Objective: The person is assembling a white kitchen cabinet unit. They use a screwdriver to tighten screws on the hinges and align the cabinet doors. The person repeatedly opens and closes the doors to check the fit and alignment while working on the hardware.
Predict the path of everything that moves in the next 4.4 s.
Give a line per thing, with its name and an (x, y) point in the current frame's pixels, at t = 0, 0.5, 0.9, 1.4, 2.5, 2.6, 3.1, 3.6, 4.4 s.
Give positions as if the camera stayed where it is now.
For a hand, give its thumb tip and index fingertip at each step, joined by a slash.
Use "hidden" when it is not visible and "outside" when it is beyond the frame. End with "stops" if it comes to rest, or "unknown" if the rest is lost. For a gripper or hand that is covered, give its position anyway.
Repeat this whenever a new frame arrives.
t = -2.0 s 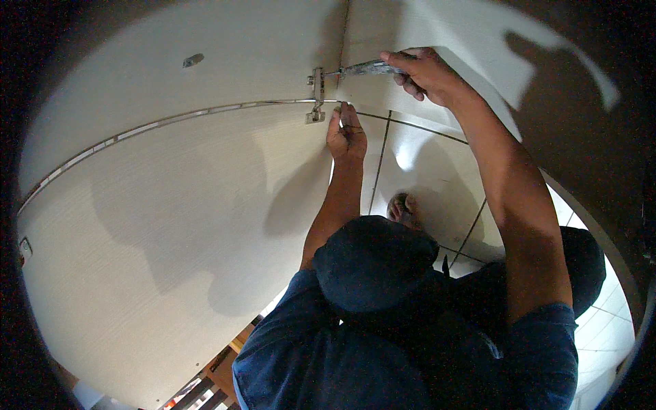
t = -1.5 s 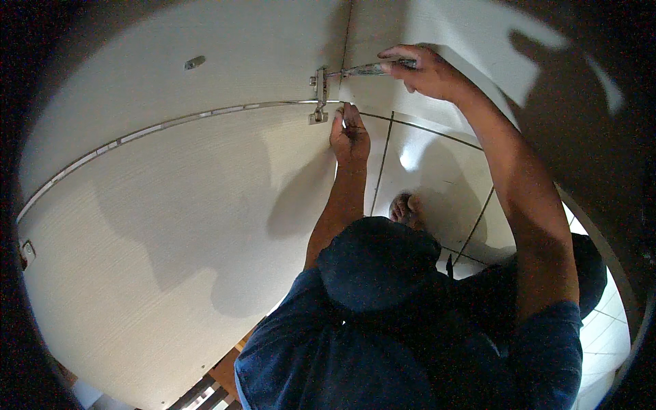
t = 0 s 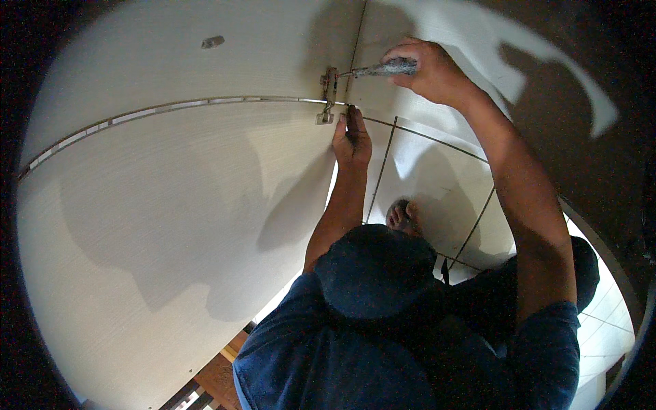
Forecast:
right hand: (390, 70)/(388, 59) (387, 72)/(389, 65) (395, 72)/(392, 59) (396, 65)/(394, 57) (399, 77)/(393, 65) (397, 75)/(393, 65) (401, 67)/(402, 62) (406, 72)/(407, 65) (404, 62)/(406, 56)

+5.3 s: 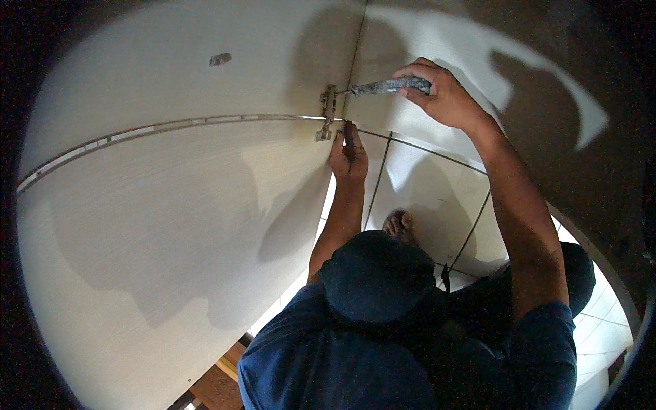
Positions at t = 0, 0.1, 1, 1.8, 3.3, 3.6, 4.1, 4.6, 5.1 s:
screwdriver with worn gray handle: (384, 87) (384, 88) (385, 85) (371, 94) (371, 91) (368, 93) (369, 89) (372, 92) (397, 97)
left hand: (336, 132)/(340, 124) (335, 133)/(340, 124) (337, 134)/(341, 125) (341, 133)/(341, 125) (367, 108)/(356, 108) (367, 112)/(357, 106) (371, 115)/(362, 111) (374, 117)/(362, 111) (333, 140)/(342, 135)
right hand: (401, 79)/(400, 76) (402, 83)/(402, 79) (398, 86)/(404, 83) (384, 89)/(391, 91) (385, 95)/(379, 84) (385, 96)/(377, 86) (387, 99)/(370, 85) (382, 99)/(381, 93) (412, 107)/(405, 88)

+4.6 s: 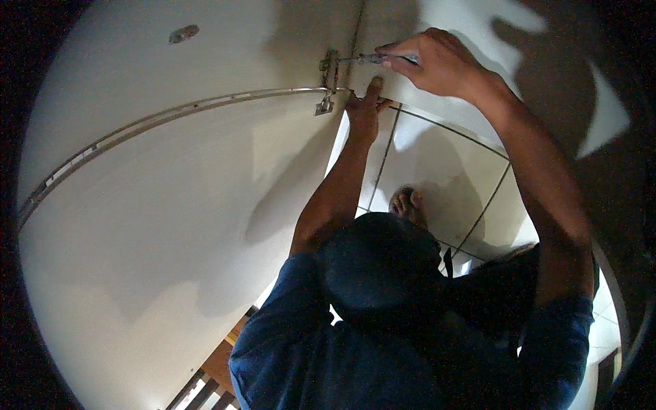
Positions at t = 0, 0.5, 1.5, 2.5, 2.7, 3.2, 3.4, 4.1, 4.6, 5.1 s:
screwdriver with worn gray handle: (377, 58) (405, 65) (379, 85) stops
left hand: (380, 85)/(367, 78) (336, 108)/(345, 103) (334, 109)/(341, 97) (332, 110)/(340, 101) stops
right hand: (389, 66)/(388, 60) (422, 77)/(414, 56) (391, 95)/(388, 79) (391, 92)/(388, 77) (390, 91)/(388, 75) (394, 93)/(385, 75) (392, 91)/(380, 74) (387, 85)/(395, 78) (395, 76)/(396, 68) (403, 82)/(401, 70)

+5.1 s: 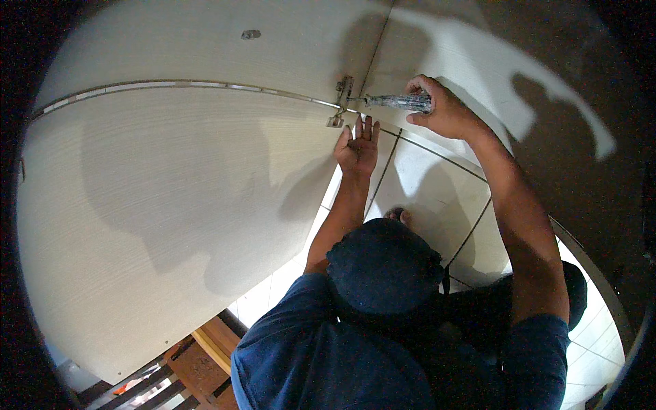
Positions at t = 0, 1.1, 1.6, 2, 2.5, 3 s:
right hand: (413, 104)/(412, 93) (411, 93)/(413, 94) (412, 107)/(412, 102) (413, 108)/(414, 94) (413, 92)/(423, 111) (413, 109)/(418, 98)

